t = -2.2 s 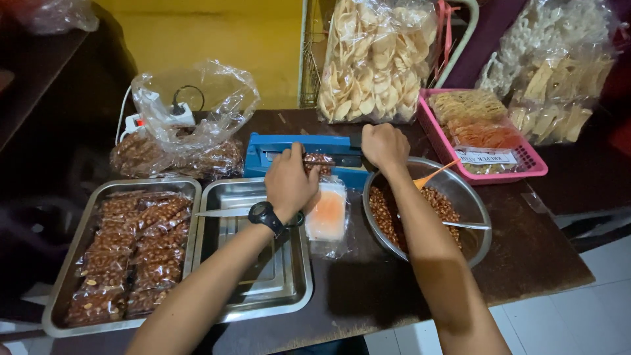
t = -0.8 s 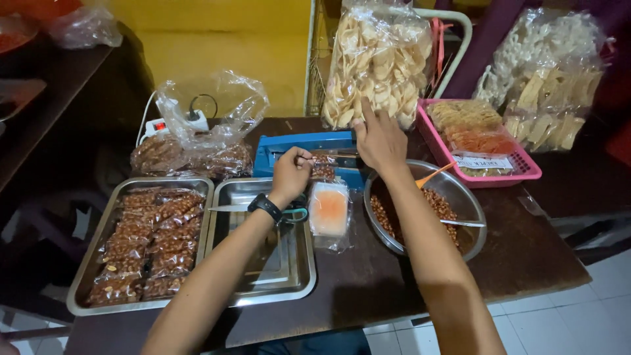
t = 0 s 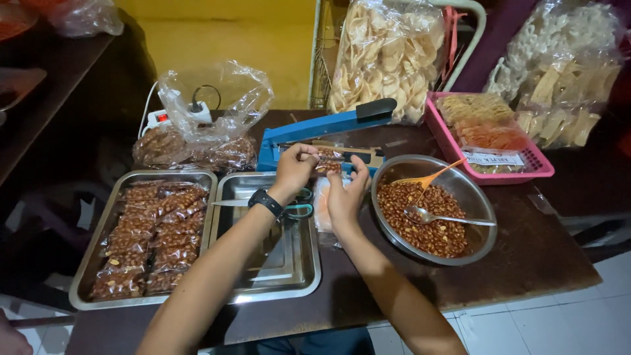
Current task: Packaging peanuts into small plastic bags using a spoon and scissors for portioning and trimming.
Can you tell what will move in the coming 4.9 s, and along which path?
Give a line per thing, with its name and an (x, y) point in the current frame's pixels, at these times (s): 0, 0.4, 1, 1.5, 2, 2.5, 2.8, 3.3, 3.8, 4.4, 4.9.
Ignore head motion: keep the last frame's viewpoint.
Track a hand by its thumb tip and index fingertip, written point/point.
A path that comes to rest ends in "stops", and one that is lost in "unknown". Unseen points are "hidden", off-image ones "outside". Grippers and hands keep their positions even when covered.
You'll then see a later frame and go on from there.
small clear bag of peanuts: (327, 163) (327, 162) (325, 159) (308, 165) (288, 188) (284, 200) (286, 204) (287, 203) (288, 207) (280, 204) (280, 204)
left hand: (314, 155)/(314, 151) (317, 156)/(317, 152) (314, 153)/(314, 145) (298, 166)/(301, 139) (281, 192)/(289, 178) (274, 196)/(278, 196) (278, 206)/(280, 205) (271, 207)/(271, 214) (284, 210)/(284, 207) (281, 208)/(277, 196) (273, 201)/(284, 192)
right hand: (331, 175)/(354, 158) (341, 155)/(337, 157) (337, 153)/(335, 155) (321, 169)/(317, 166) (298, 189)/(299, 173) (292, 198)/(290, 195) (292, 201)/(289, 202) (299, 198)/(301, 198) (292, 206)/(290, 205) (297, 202)/(298, 204) (295, 203)/(299, 184)

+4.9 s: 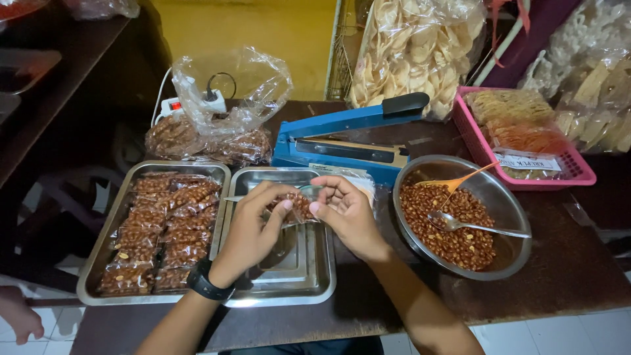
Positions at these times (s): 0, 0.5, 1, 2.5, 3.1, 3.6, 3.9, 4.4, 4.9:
small clear bag of peanuts: (295, 205) (290, 205) (286, 203) (297, 208) (296, 213) (292, 209) (304, 197) (377, 186) (392, 180)
left hand: (288, 202)/(300, 192) (294, 203)/(295, 190) (291, 196)/(291, 181) (293, 202)/(290, 194) (296, 203)/(297, 191) (302, 214)/(295, 186) (316, 203)/(305, 196) (396, 190)/(377, 188) (415, 187)/(392, 171)
right hand: (311, 204)/(316, 183) (312, 198)/(312, 191) (310, 204)/(311, 185) (307, 204)/(306, 192) (307, 204)/(307, 200) (312, 199)/(311, 193) (330, 194)/(330, 192) (409, 193)/(409, 191) (461, 214)/(456, 208)

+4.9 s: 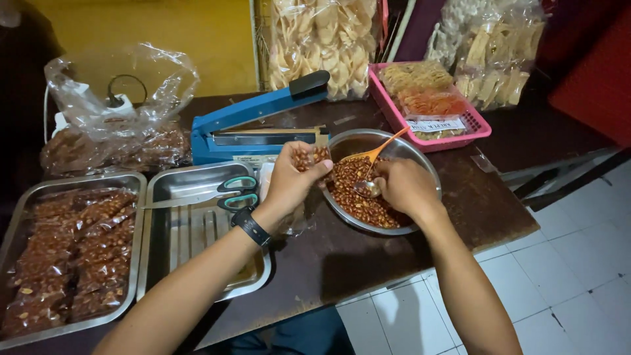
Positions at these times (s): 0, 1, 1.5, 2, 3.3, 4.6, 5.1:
small clear bag of peanuts: (310, 160) (148, 191) (127, 182) (98, 179) (139, 188) (129, 190) (136, 189)
scissors with black and teal handles: (212, 197) (214, 196) (213, 187) (231, 198) (231, 213) stops
left hand: (330, 162)/(310, 152) (170, 193)/(148, 166) (143, 179)/(124, 156) (107, 176)/(85, 155) (147, 193)/(129, 171) (142, 191)/(121, 171) (153, 194)/(133, 172)
right hand: (379, 181)/(376, 177) (233, 200)/(216, 188) (221, 200)/(204, 174) (221, 230)/(210, 199) (227, 243)/(209, 215) (220, 245)/(209, 217) (221, 244)/(210, 215)

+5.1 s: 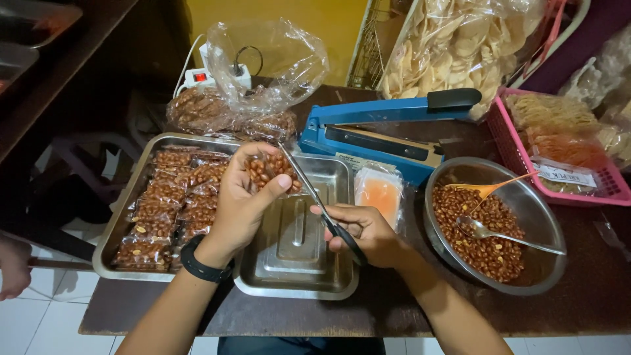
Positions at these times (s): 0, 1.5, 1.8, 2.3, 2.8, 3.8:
small clear bag of peanuts: (272, 170) (275, 168) (293, 171) (293, 193) (312, 180) (268, 148)
scissors with black and teal handles: (322, 207) (329, 192) (341, 180) (350, 174) (357, 165) (324, 204)
left hand: (287, 180)/(272, 151) (277, 161)/(264, 148) (287, 170)/(277, 154) (305, 185)/(302, 162) (307, 190)/(302, 162) (269, 165)/(252, 139)
right hand: (327, 244)/(316, 209) (324, 224)/(327, 189) (326, 210)/(335, 174) (322, 206)/(332, 171) (331, 192)/(339, 164) (334, 242)/(317, 210)

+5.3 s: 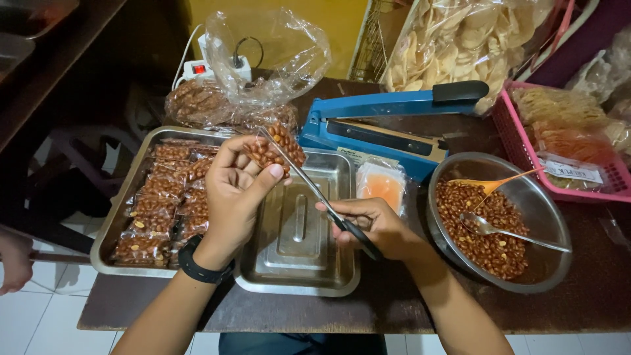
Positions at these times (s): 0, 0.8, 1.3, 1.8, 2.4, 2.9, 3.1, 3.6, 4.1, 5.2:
small clear bag of peanuts: (273, 149) (275, 151) (276, 150) (276, 151) (274, 150) (275, 148) (276, 148) (274, 152) (279, 155) (288, 158)
left hand: (279, 169)/(259, 140) (280, 168)/(262, 141) (280, 168)/(261, 141) (281, 168)/(262, 141) (278, 168)/(261, 141) (278, 168)/(260, 140) (276, 167)/(260, 136) (271, 166)/(252, 123) (281, 171)/(264, 127) (289, 179)/(272, 133)

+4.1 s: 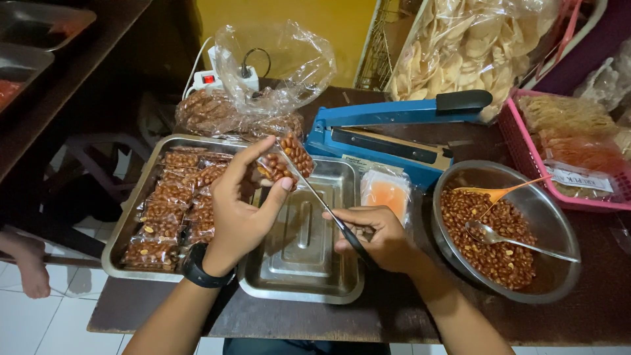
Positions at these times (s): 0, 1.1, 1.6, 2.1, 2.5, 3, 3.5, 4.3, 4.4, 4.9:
small clear bag of peanuts: (283, 162) (292, 164) (293, 166) (291, 166) (290, 167) (270, 164) (256, 156) (264, 161) (267, 163) (288, 174)
scissors with black and teal handles: (326, 209) (328, 207) (327, 205) (326, 204) (327, 204) (336, 185) (315, 184) (319, 182) (319, 183) (316, 189)
left hand: (285, 177)/(269, 135) (293, 185)/(276, 140) (295, 185)/(278, 143) (289, 183)/(276, 143) (291, 182)/(277, 140) (282, 176)/(267, 134) (269, 158)/(258, 142) (269, 160)/(256, 136) (271, 161)/(259, 140) (294, 176)/(278, 159)
right hand: (331, 245)/(325, 210) (333, 241)/(324, 210) (332, 240)/(325, 209) (333, 239)/(325, 211) (334, 240)/(326, 213) (352, 212)/(346, 177) (330, 198)/(324, 180) (335, 194)/(326, 180) (334, 196)/(326, 181) (310, 186)/(303, 162)

